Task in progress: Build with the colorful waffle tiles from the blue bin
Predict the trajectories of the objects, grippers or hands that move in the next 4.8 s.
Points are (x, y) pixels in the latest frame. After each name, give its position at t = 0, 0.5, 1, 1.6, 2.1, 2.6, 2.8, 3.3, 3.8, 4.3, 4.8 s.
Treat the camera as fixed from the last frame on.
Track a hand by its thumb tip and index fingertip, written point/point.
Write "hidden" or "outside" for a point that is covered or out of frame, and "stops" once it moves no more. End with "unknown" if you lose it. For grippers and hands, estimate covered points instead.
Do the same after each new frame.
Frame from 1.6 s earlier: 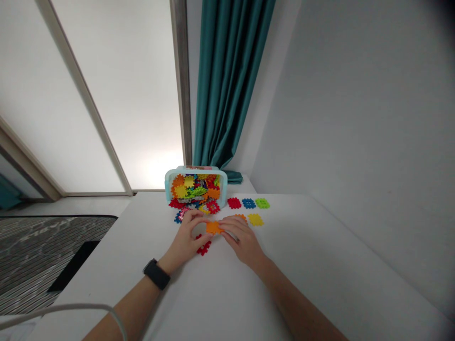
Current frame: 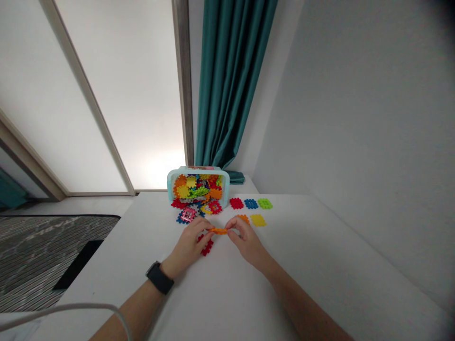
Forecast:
orange waffle tile: (220, 231) (219, 230) (219, 227) (218, 227) (219, 227) (222, 226) (229, 221) (244, 218) stops
left hand: (213, 232)/(215, 235) (214, 230)/(211, 234) (216, 237)/(215, 226) (213, 237)/(213, 215) (214, 236)/(215, 218) (214, 236)/(214, 217) (211, 234)/(215, 222) (224, 239)/(228, 236) (235, 226)/(238, 221) stops
right hand: (227, 229)/(227, 232) (226, 229)/(224, 233) (228, 230)/(227, 229) (224, 237)/(221, 226) (227, 236)/(221, 229) (227, 235)/(223, 227) (234, 229)/(230, 221) (251, 223)/(247, 217) (248, 225)/(243, 217) (248, 225)/(244, 220) (249, 226)/(242, 221)

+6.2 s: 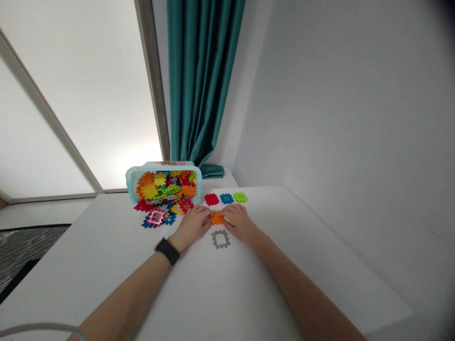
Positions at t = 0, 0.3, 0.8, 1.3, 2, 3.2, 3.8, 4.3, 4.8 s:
solid gray waffle tile: (167, 209) (167, 209) (167, 209) (167, 209) (167, 209) (167, 209) (167, 209) (166, 222) (166, 224)
blue window tile: (149, 222) (149, 222) (149, 222) (149, 222) (149, 222) (149, 222) (145, 223) (138, 232) (131, 239)
blue window tile: (169, 219) (169, 219) (169, 219) (169, 219) (169, 219) (169, 219) (166, 222) (162, 233) (159, 235)
left hand: (209, 223)/(213, 220) (208, 222)/(213, 221) (208, 222)/(212, 220) (208, 222)/(212, 220) (207, 217)/(210, 215) (138, 234)/(144, 234) (142, 242)/(153, 229) (141, 242)/(148, 236) (144, 240)/(152, 230)
right hand: (224, 222)/(219, 220) (224, 222)/(218, 220) (224, 222)/(218, 219) (225, 222)/(218, 219) (228, 219)/(222, 216) (181, 231)/(174, 230) (168, 244)/(161, 237) (173, 254)/(162, 248) (169, 246)/(161, 233)

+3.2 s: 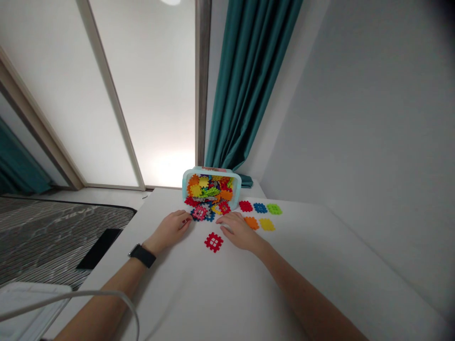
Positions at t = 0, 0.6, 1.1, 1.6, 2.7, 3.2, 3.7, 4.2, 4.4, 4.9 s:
red window tile: (200, 212) (200, 213) (199, 219) (199, 219) (198, 222) (199, 220) (205, 228) (210, 232) (209, 235) (211, 228)
solid gray waffle tile: (209, 210) (209, 210) (210, 219) (209, 220) (210, 227) (212, 227) (211, 225) (211, 224) (211, 224) hidden
blue window tile: (195, 215) (193, 216) (190, 222) (189, 225) (186, 227) (191, 228) stops
blue window tile: (210, 217) (208, 219) (207, 226) (206, 227) (215, 235) stops
left hand: (190, 223)/(193, 225) (191, 231)/(198, 222) (190, 230)/(194, 227) (192, 229)/(198, 222) (198, 230)/(194, 232) (193, 223)/(194, 225) (198, 223)/(200, 229) (202, 230)/(204, 232) (204, 232)/(204, 235) (203, 229)/(202, 236)
right hand: (222, 228)/(216, 226) (210, 237)/(204, 230) (215, 246)/(206, 240) (212, 239)/(205, 227) (213, 239)/(210, 232) (217, 235)/(210, 229) (216, 232)/(210, 226) (219, 228)/(213, 225) (217, 231)/(210, 228) (220, 229)/(216, 225)

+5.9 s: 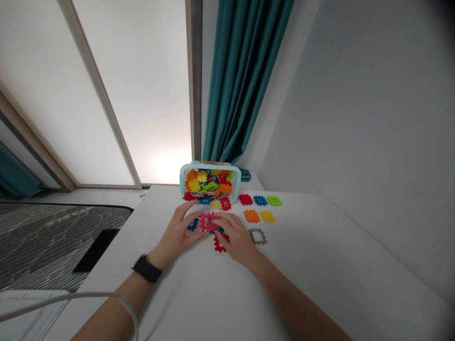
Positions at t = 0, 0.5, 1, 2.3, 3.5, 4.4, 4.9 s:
red window tile: (208, 223) (209, 224) (211, 225) (217, 221) (248, 198) stops
left hand: (204, 230)/(205, 216) (204, 232)/(205, 217) (204, 233)/(206, 218) (214, 231)/(213, 217) (242, 216)/(246, 211) stops
right hand: (217, 231)/(211, 224) (219, 232)/(210, 225) (216, 235)/(209, 228) (224, 230)/(216, 222) (255, 203)/(249, 198) stops

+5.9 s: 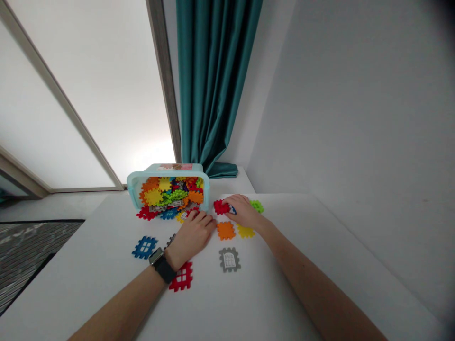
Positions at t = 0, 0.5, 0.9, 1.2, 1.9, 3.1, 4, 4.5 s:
solid gray waffle tile: hidden hidden hidden hidden hidden (177, 244) (172, 251) (165, 252)
red window tile: (192, 210) (192, 210) (192, 210) (192, 210) (192, 210) (192, 231) (186, 235) (186, 235)
left hand: (211, 229)/(216, 226) (211, 230)/(216, 226) (212, 230)/(216, 226) (212, 230)/(216, 226) (214, 231)/(215, 229) (149, 253)/(160, 245) (159, 261)/(168, 251) (151, 255)/(158, 249)
right hand: (227, 214)/(223, 208) (227, 214)/(223, 208) (227, 214)/(223, 207) (227, 214)/(223, 206) (228, 216)/(221, 207) (195, 241)/(187, 234) (174, 262)/(170, 253) (174, 259)/(169, 256)

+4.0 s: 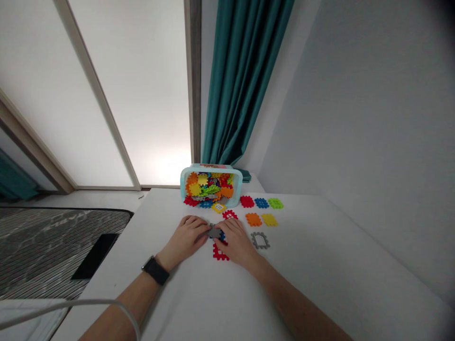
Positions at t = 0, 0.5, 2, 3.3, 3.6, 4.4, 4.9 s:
left hand: (207, 237)/(212, 231) (207, 228)/(209, 226) (216, 235)/(212, 229) (216, 235)/(218, 228) (215, 233)/(216, 229) (212, 231)/(213, 231) (212, 232)/(216, 229)
right hand: (217, 240)/(214, 232) (222, 233)/(218, 231) (222, 233)/(221, 234) (223, 233)/(219, 227) (223, 232)/(221, 228) (222, 234)/(219, 228) (219, 239)/(215, 229)

